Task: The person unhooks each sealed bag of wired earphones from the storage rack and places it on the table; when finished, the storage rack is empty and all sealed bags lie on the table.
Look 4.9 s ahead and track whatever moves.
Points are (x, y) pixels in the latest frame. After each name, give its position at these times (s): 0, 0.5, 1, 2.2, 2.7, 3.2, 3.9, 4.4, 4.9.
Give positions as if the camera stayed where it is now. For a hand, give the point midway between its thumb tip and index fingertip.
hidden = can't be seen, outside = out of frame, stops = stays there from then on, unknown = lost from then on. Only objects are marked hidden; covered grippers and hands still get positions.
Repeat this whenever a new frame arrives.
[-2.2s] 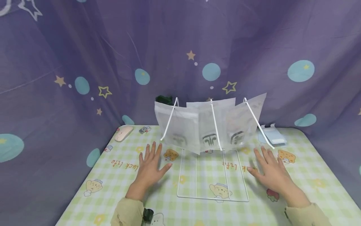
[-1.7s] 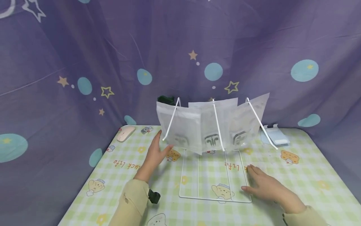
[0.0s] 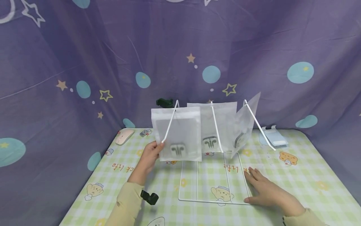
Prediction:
translucent white bag of earphones: (178, 134) (175, 141) (173, 148) (166, 164) (158, 170) (125, 158) (149, 162) (158, 170) (159, 173)
left hand: (162, 143) (158, 148) (154, 155) (141, 172) (135, 179) (111, 171) (130, 165) (138, 171) (138, 171)

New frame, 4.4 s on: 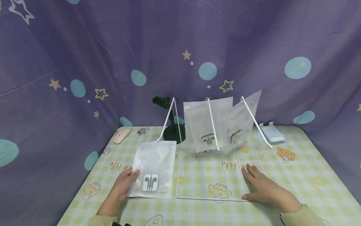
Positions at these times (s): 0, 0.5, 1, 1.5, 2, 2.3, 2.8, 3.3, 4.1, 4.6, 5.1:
translucent white bag of earphones: (208, 124) (208, 124) (208, 124) (208, 124) (208, 124) (208, 124) (208, 125) (209, 126) (209, 131) (209, 139) (210, 147)
left hand: (136, 170) (136, 171) (133, 168) (150, 156) (177, 146) (186, 143) (195, 141) (198, 140) (191, 145) (189, 149) (187, 157)

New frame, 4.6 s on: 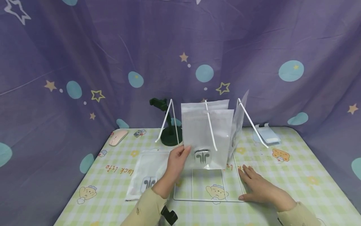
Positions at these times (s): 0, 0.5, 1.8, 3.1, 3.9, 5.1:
translucent white bag of earphones: (206, 139) (208, 148) (209, 177) (111, 159) (106, 164) hidden
left hand: (187, 150) (185, 158) (183, 182) (105, 167) (90, 168) unknown

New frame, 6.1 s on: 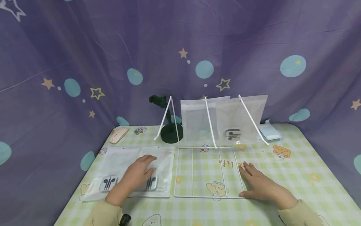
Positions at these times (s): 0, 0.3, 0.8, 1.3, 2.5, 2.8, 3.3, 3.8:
left hand: (151, 163) (170, 175) (178, 184) stops

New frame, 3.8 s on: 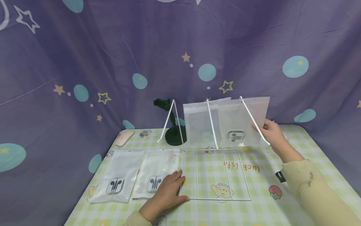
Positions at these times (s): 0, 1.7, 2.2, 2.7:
translucent white bag of earphones: (243, 122) (254, 144) (260, 154) (263, 160)
right hand: (250, 127) (263, 148) (268, 155) (272, 161)

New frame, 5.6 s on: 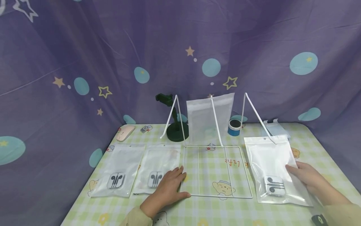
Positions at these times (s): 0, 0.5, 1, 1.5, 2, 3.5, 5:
translucent white bag of earphones: (275, 170) (273, 173) (271, 177) stops
translucent white sealed bag: (209, 119) (209, 119) (209, 119) (209, 119) (209, 119) (214, 127) (227, 166)

